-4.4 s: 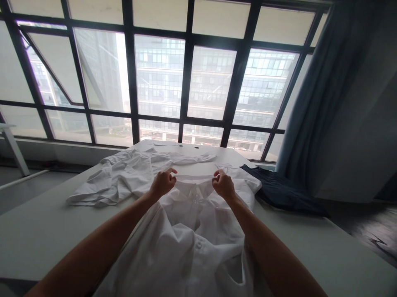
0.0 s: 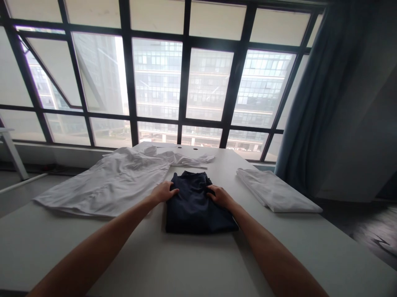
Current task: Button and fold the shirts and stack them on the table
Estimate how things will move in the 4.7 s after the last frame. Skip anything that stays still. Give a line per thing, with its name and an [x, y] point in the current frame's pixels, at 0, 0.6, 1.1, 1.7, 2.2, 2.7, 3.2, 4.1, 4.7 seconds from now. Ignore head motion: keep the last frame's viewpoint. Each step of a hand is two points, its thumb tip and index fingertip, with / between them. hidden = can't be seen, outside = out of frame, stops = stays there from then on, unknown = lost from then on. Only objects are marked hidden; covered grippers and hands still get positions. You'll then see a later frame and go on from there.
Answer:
navy button-up shirt: [197, 205] [207, 212] [197, 238] [200, 231] [194, 237] [193, 238] [194, 240] [192, 239] [190, 238]
left hand: [177, 192]/[175, 187] [166, 173]/[171, 178] [190, 215]/[192, 207] [142, 162]/[142, 160] [189, 211]/[189, 210] [190, 203]/[191, 202] [189, 202]/[190, 205] [193, 197]/[191, 205] [191, 195]/[188, 202]
right hand: [208, 194]/[205, 188] [234, 171]/[224, 179] [200, 218]/[196, 205] [242, 176]/[243, 174] [197, 201]/[200, 204] [194, 201]/[195, 203] [195, 204]/[197, 208] [195, 197]/[195, 200] [197, 201]/[197, 205]

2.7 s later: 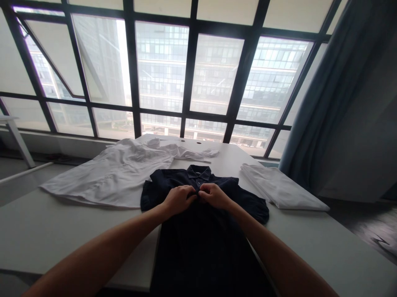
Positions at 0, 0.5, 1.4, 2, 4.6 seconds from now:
navy button-up shirt: [202, 231] [203, 233] [199, 232] [192, 232] [115, 169]
left hand: [195, 196]/[195, 194] [194, 195]/[195, 197] [199, 190]/[196, 197] [197, 187]/[194, 194] [155, 176]/[153, 170]
right hand: [199, 193]/[201, 196] [200, 197]/[202, 201] [200, 189]/[200, 192] [202, 194]/[202, 198] [269, 169]/[266, 172]

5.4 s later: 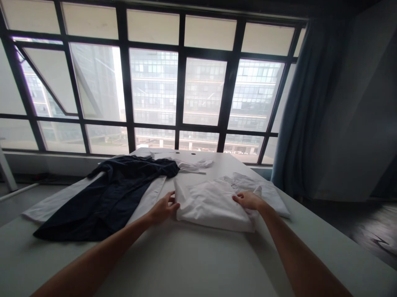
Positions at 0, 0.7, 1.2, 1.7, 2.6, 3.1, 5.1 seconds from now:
white long-sleeved shirt: [212, 205] [196, 197] [183, 198] [177, 210] [193, 233] stops
folded white shirt: [267, 191] [268, 192] [269, 193] [254, 182] stops
left hand: [179, 205]/[179, 192] [152, 186]/[151, 180] [138, 180]/[139, 177] [148, 220]/[152, 222] [179, 227]/[183, 211] [185, 241]/[184, 236] [97, 155]/[110, 172]

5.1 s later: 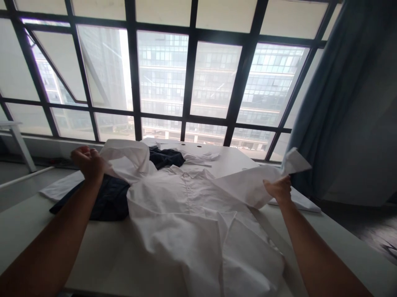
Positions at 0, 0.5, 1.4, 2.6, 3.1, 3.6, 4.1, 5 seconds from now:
white long-sleeved shirt: [198, 223] [195, 227] [195, 228] [195, 230] [195, 229] [197, 231] [195, 229] [195, 229]
left hand: [104, 139]/[117, 156] [186, 208]/[186, 210] [184, 208]/[185, 208] [190, 208]/[194, 208] [190, 206]/[190, 208] unknown
right hand: [267, 175]/[286, 172] [197, 205]/[197, 206] [192, 206]/[193, 206] [194, 204]/[196, 211] [202, 209]/[205, 213] [194, 200]/[197, 201] [193, 194]/[195, 200] [194, 201]/[195, 205]

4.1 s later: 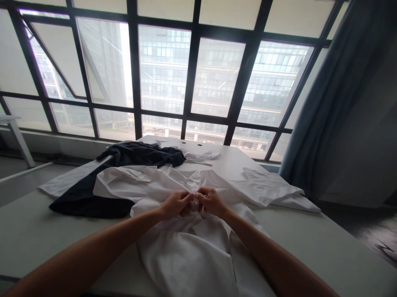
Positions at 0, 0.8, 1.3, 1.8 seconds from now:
right hand: [195, 194]/[196, 200] [195, 201]/[196, 205] [194, 203]/[196, 208] [194, 204]/[194, 208]

